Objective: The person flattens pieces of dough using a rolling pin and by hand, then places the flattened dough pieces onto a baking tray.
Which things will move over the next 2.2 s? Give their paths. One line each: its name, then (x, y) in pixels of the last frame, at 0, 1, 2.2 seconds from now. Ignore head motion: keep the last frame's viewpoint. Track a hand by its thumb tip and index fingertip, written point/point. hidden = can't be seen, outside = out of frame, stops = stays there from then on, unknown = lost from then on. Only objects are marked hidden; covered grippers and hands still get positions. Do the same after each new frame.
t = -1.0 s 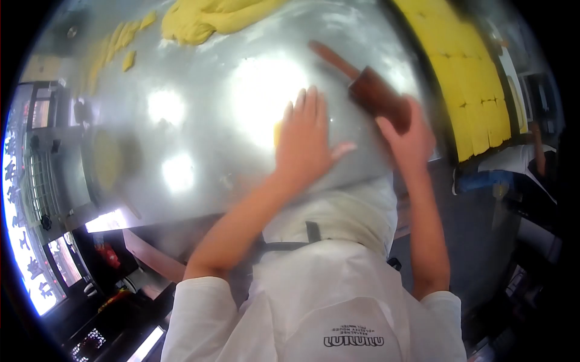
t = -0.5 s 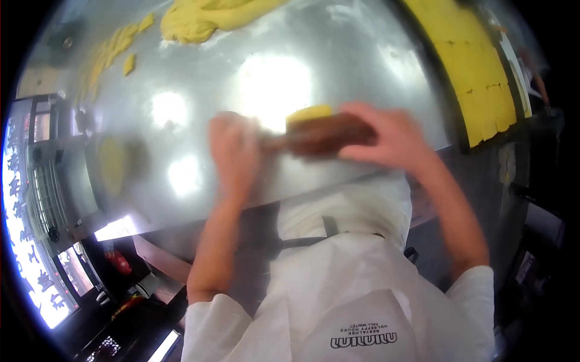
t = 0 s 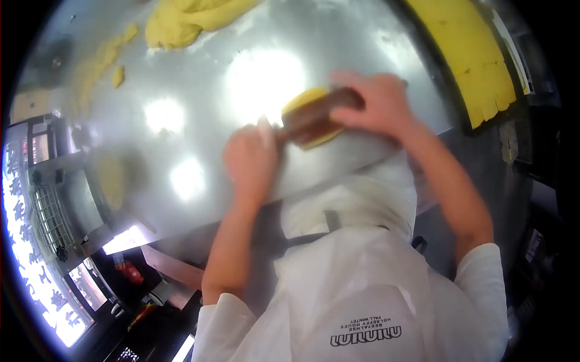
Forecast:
brown wooden rolling pin: (322, 115) (380, 121) (312, 86)
flat square piece of yellow dough: (312, 118) (326, 132) (316, 116)
left hand: (260, 125)/(262, 146) (313, 136)/(298, 119) (256, 89)/(252, 109)
right hand: (336, 121)/(336, 83) (388, 147)/(387, 131) (327, 73)/(333, 55)

